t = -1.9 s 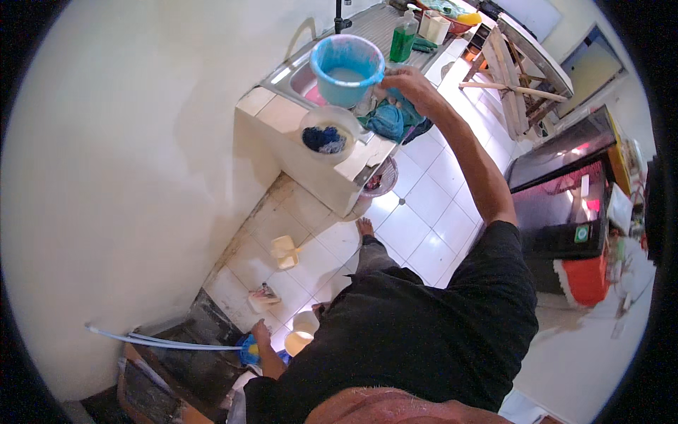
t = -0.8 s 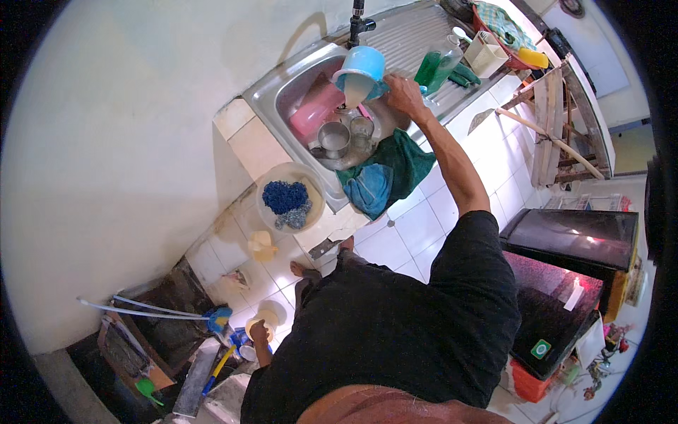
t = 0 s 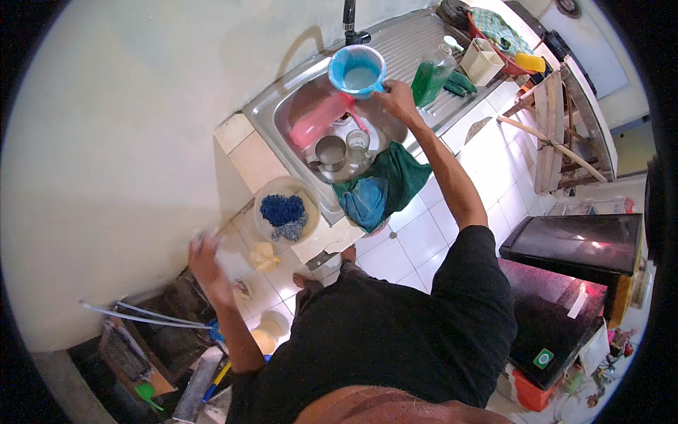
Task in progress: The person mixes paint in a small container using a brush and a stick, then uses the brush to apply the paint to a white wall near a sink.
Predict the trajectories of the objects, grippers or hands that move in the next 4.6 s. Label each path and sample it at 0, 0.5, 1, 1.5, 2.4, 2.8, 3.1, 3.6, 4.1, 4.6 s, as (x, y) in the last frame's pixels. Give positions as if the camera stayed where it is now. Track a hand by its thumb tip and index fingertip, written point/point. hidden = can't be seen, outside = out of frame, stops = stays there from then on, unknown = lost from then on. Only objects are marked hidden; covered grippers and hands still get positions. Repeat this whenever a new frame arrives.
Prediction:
blue plastic water dipper: (357, 71) (338, 74) (346, 72) (338, 72) (350, 69) (341, 74) (329, 86) (312, 84) (318, 75) (339, 81)
black faucet handle: (363, 38) (363, 38) (366, 38) (349, 44) (359, 41) stops
left hand: (210, 239)/(212, 231) (336, 100)/(344, 114) (315, 97)/(326, 117) (317, 90)/(330, 108) (326, 97)/(331, 112) (327, 101)/(331, 112) (328, 115)/(321, 122) (321, 125)/(312, 128) (317, 117)/(310, 122) (321, 111)/(322, 119)
right hand: (379, 93)/(381, 89) (347, 93)/(343, 97) (361, 27)/(368, 45) (357, 35)/(354, 42) (360, 30)/(362, 47) stops

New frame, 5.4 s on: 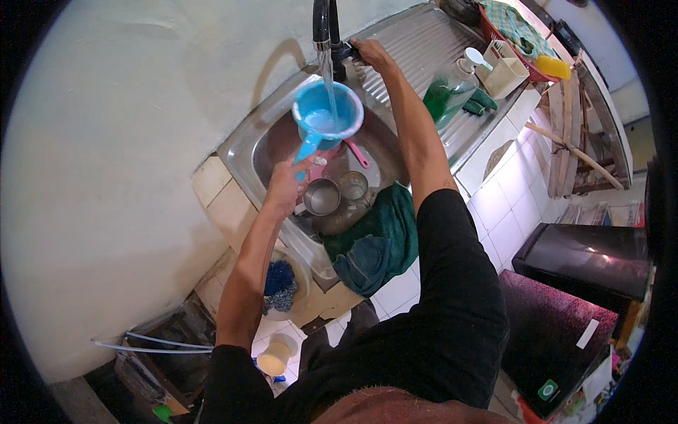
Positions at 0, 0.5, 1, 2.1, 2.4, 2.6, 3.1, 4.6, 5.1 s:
blue plastic water dipper: (327, 112) (334, 123) (316, 114) (312, 114) (320, 115) (324, 115) (329, 117) (337, 121) (308, 129)
left hand: (309, 158)/(314, 166) (309, 164)/(310, 176) (320, 163)/(309, 168) (296, 163)/(296, 175) (299, 158)/(302, 168) (302, 158)/(303, 169) (303, 162)/(309, 170) (308, 164)/(316, 171) (307, 174)/(302, 181)
right hand: (348, 39)/(351, 53) (345, 40)/(351, 56) (361, 51)/(371, 67) (343, 36)/(353, 54) (343, 35)/(353, 50) (344, 35)/(354, 51) (352, 35)/(352, 49) (350, 42)/(351, 54) (345, 39)/(350, 51)

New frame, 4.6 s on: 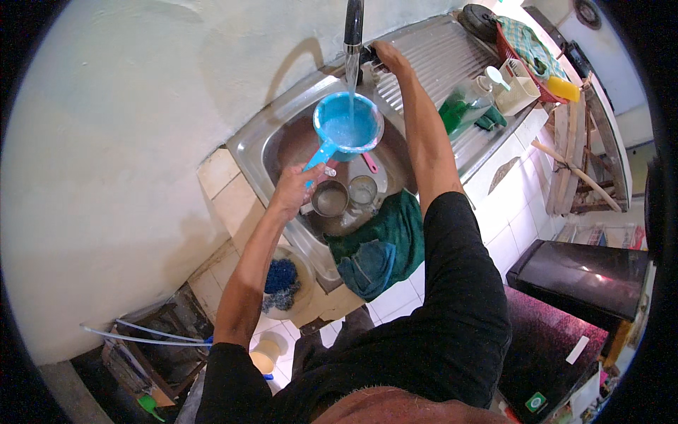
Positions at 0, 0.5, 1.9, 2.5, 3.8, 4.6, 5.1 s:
blue plastic water dipper: (349, 125) (319, 131) (333, 119) (327, 127) (335, 123) (327, 126) (296, 129)
black faucet handle: (369, 53) (359, 55) (378, 39) (380, 45) (377, 50) (367, 53) (362, 55)
left hand: (317, 166)/(324, 173) (315, 176)/(309, 183) (346, 141)/(344, 150) (341, 144)/(338, 160) (339, 153)/(343, 161) (330, 161)/(334, 168) (309, 181)/(301, 182)
right hand: (363, 47)/(363, 59) (359, 43)/(362, 55) (380, 45)/(376, 41) (380, 47)/(376, 44) (372, 44)/(372, 45) (364, 54)/(361, 50) (362, 40)/(365, 53)

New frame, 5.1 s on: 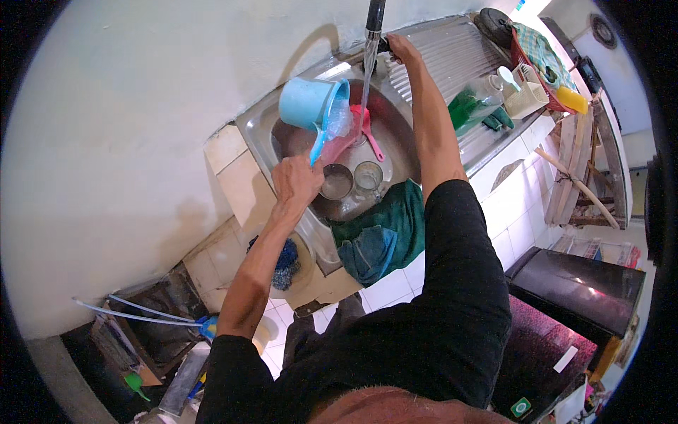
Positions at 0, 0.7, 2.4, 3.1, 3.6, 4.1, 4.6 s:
blue plastic water dipper: (315, 107) (338, 91) (361, 105) (314, 94) (273, 92) (299, 74) (297, 70)
black faucet handle: (385, 45) (384, 44) (385, 44) (385, 44) (392, 43) (385, 54) (373, 72)
left hand: (322, 158)/(314, 160) (327, 145)/(322, 148) (337, 150)/(343, 158) (316, 160)/(307, 158) (287, 170)/(278, 163) (316, 154)/(313, 149) (320, 133)/(312, 132)
right hand: (386, 30)/(388, 44) (384, 30)/(384, 44) (387, 32)/(386, 44) (386, 39)/(386, 46) (385, 37)/(393, 42) (385, 61)/(383, 52) (351, 149)/(346, 137)

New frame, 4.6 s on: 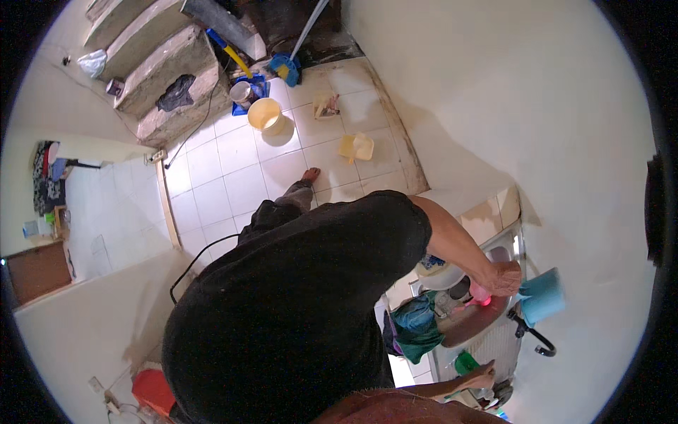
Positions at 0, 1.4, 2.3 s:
blue plastic water dipper: (541, 296) (530, 95) (222, 121)
left hand: (501, 292)/(504, 287) (485, 143)/(492, 143) (218, 131)/(233, 137)
right hand: (480, 302)/(487, 298) (475, 319)/(479, 316) (299, 129)/(306, 129)

